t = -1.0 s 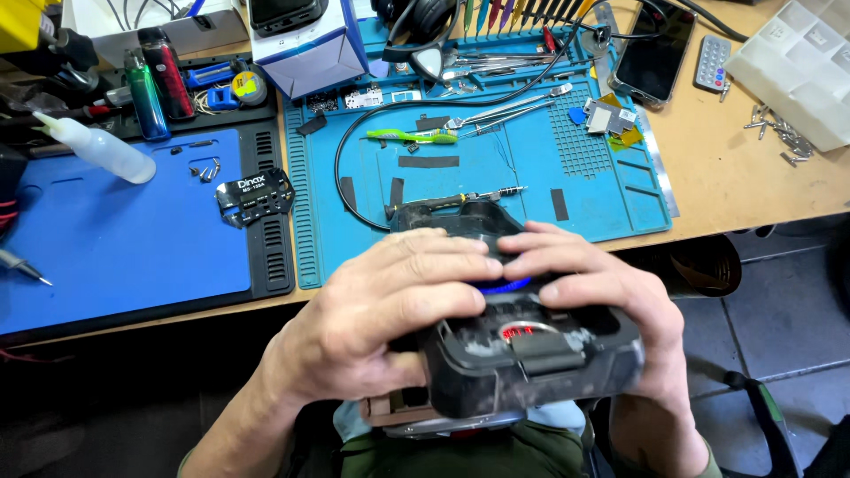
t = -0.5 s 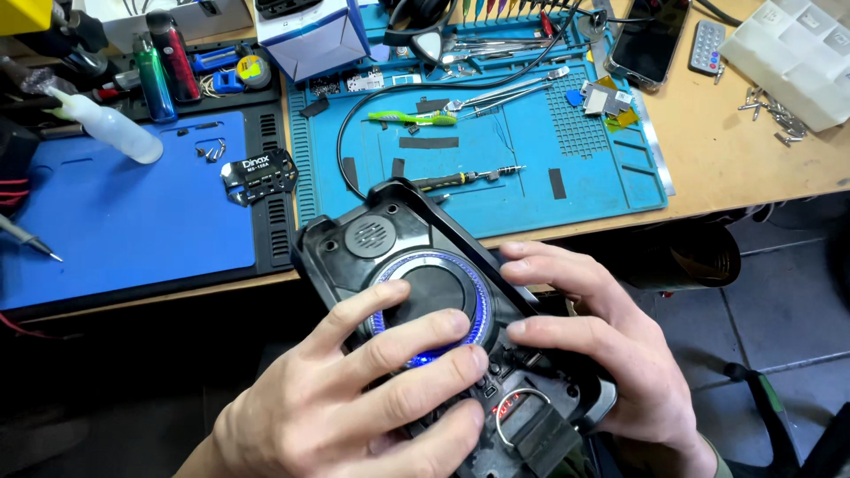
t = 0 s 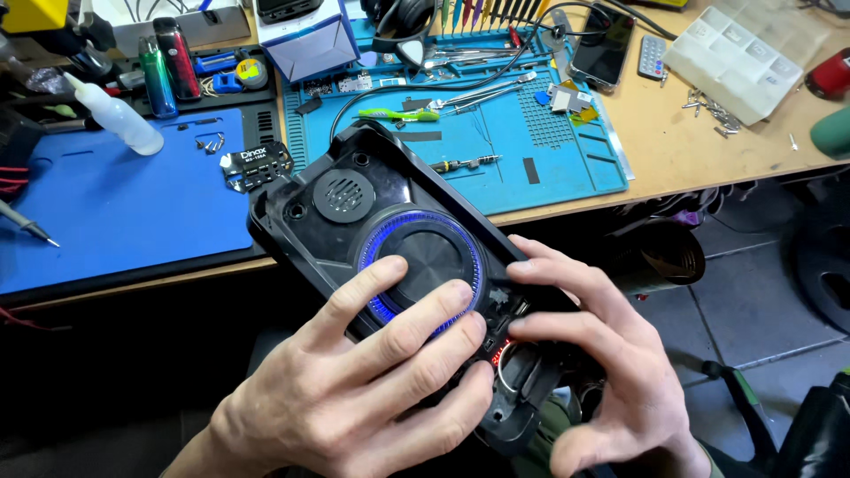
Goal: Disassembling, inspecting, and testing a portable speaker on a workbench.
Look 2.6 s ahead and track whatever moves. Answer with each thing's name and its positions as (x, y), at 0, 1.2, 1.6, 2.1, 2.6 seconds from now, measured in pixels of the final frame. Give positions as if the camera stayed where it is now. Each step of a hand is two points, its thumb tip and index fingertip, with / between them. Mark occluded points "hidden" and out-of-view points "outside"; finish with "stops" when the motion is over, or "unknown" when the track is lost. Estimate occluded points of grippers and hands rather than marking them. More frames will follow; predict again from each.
black speaker top control panel: (405, 285) (440, 232) (418, 169) (412, 160) (409, 154)
wooden speaker cabinet with red drivers: hidden (444, 336) (432, 280) (417, 273) (413, 270)
left hand: (467, 403)/(478, 387) (407, 280)/(388, 214) (385, 218)/(363, 158) (375, 227)/(358, 163) (346, 196)/(355, 164)
right hand: (560, 471)/(512, 340) (451, 253)/(451, 203) (465, 202)/(503, 108) (435, 212)/(448, 182) (420, 214)/(440, 185)

